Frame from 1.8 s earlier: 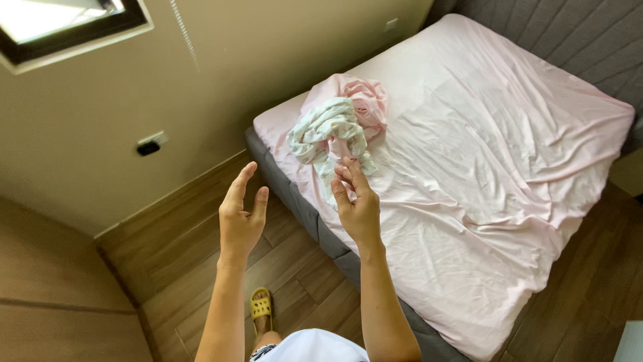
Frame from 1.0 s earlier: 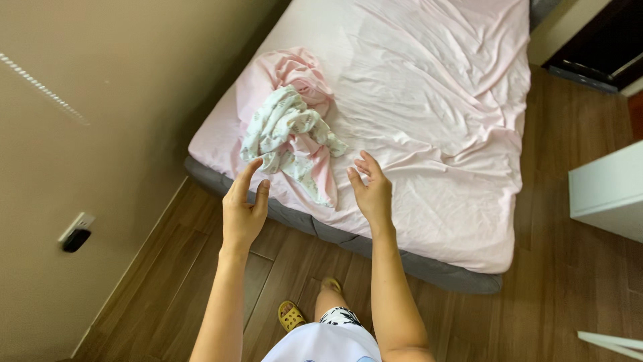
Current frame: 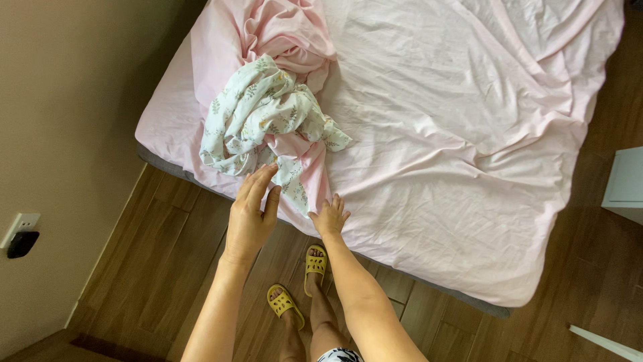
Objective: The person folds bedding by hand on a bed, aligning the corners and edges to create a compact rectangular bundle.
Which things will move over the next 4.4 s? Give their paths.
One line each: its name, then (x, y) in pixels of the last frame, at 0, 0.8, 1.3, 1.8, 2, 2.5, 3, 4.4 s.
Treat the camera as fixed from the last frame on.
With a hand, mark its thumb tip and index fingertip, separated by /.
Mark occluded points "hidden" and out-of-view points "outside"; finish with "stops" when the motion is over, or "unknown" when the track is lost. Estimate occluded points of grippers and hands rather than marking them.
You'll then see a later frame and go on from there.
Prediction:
pink and white floral duvet cover: (269, 101) (279, 93) (357, 117) (317, 56) (303, 10) (315, 31) (402, 44) (315, 46)
left hand: (278, 187)/(275, 166) (324, 149)/(349, 134) (369, 150)/(345, 88) outside (271, 10)/outside (394, 99)/(400, 81) outside (435, 48)/(437, 27)
right hand: (309, 214)/(324, 201) (376, 164)/(375, 163) (621, 209)/(609, 214) outside outside outside outside (437, 51)/(440, 35)

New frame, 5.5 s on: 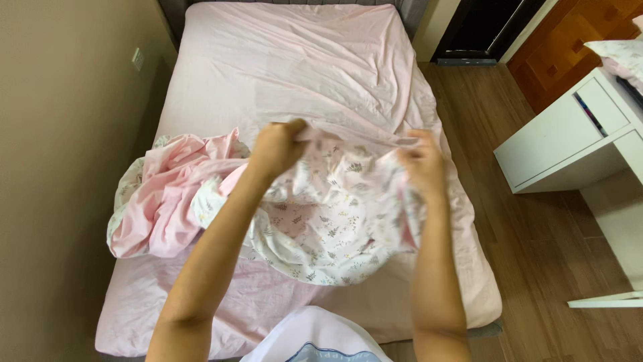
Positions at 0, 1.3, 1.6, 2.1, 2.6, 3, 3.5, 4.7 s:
pink and white floral duvet cover: (276, 201) (277, 204) (257, 201) (284, 200) (310, 204) (281, 210) (286, 217) (313, 201)
left hand: (308, 139)/(307, 133) (292, 143)/(286, 149) (340, 184)/(325, 171) (299, 186)/(283, 156) (176, 217)/(170, 215) (346, 198)/(348, 190) (335, 195)/(338, 193) (265, 100)/(239, 87)
right hand: (396, 154)/(408, 135) (393, 158)/(392, 148) (327, 187)/(318, 175) (404, 145)/(397, 138) (501, 159)/(505, 150) (411, 147)/(407, 145) (420, 166)/(417, 155) (470, 172)/(476, 163)

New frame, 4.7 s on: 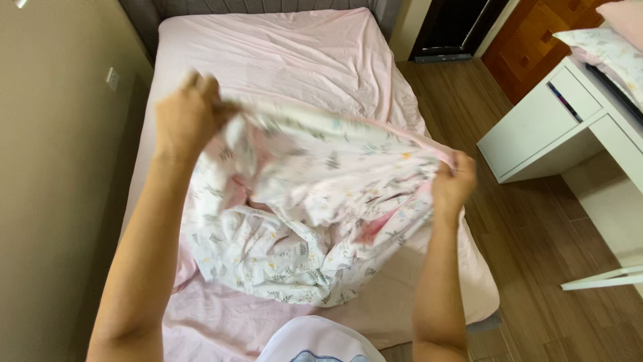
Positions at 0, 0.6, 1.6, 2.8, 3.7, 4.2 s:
pink and white floral duvet cover: (296, 206) (305, 216) (289, 227) (283, 225) (292, 229) (296, 224)
left hand: (237, 110)/(210, 100) (218, 133)/(222, 138) (296, 189)/(292, 185) (285, 180)/(290, 176) (270, 196)/(270, 184) (269, 229)/(273, 225)
right hand: (447, 160)/(453, 151) (465, 172)/(464, 165) (364, 165)/(361, 162) (355, 178)/(356, 173) (410, 165)/(408, 169) (403, 162)/(407, 150)

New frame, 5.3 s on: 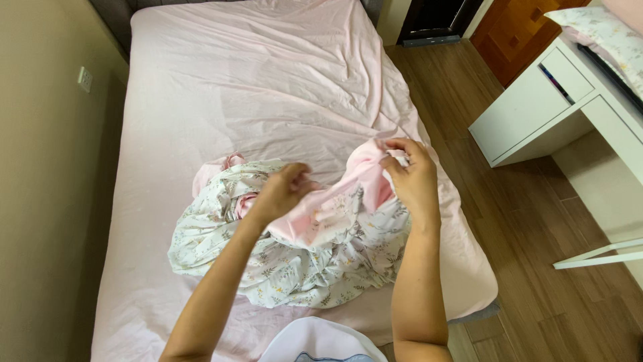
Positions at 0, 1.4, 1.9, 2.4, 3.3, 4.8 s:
pink and white floral duvet cover: (291, 233) (296, 239) (302, 234) (310, 227) (291, 241) (299, 242)
left hand: (317, 187)/(312, 170) (351, 197)/(342, 191) (278, 175)/(277, 169) (184, 174)/(186, 165) (344, 208)/(345, 204) (313, 201)/(319, 196)
right hand: (386, 159)/(389, 141) (382, 167)/(389, 164) (430, 166)/(439, 164) (525, 175)/(526, 179) (372, 172)/(378, 168) (331, 196)/(330, 179)

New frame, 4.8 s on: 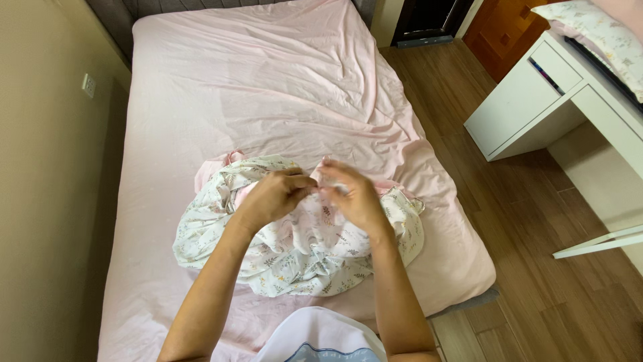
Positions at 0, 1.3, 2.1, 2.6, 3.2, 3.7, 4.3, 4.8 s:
pink and white floral duvet cover: (296, 231) (290, 229) (290, 225) (291, 226) (292, 225) (292, 240) (292, 234) (306, 218)
left hand: (310, 191)/(315, 186) (303, 178)/(306, 173) (295, 199)/(288, 195) (289, 203)/(288, 195) (190, 177)/(194, 179) (308, 188)/(304, 187) (274, 220)/(272, 219) (255, 184)/(254, 184)
right hand: (327, 186)/(326, 170) (348, 210)/(357, 211) (374, 194)/(382, 191) (378, 195)/(386, 192) (386, 180)/(393, 179) (313, 204)/(317, 171) (324, 170)/(326, 167) (456, 120)/(451, 124)

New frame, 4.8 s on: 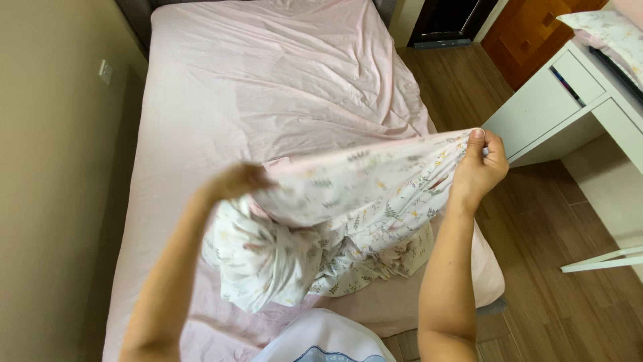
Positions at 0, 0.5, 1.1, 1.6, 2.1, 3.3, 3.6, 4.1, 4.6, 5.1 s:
pink and white floral duvet cover: (321, 221) (327, 191) (317, 207) (303, 229) (305, 226) (303, 229) (306, 229) (306, 221) (317, 210) (320, 222)
left hand: (270, 185)/(269, 184) (240, 127)/(233, 115) (208, 114)/(210, 102) (327, 198)/(323, 189) (329, 211)/(327, 206) (330, 178)/(330, 173) (321, 209)/(313, 198) (285, 249)/(276, 240) (180, 156)/(182, 150) (221, 177)/(199, 174)
right hand: (478, 129)/(473, 134) (563, 93)/(551, 100) (464, 123)/(463, 135) (386, 148)/(394, 157) (397, 146)/(407, 157) (324, 190)/(330, 170) (341, 186)/(341, 176) (404, 159)/(404, 154) (478, 141)/(481, 141) (479, 161)/(484, 159)

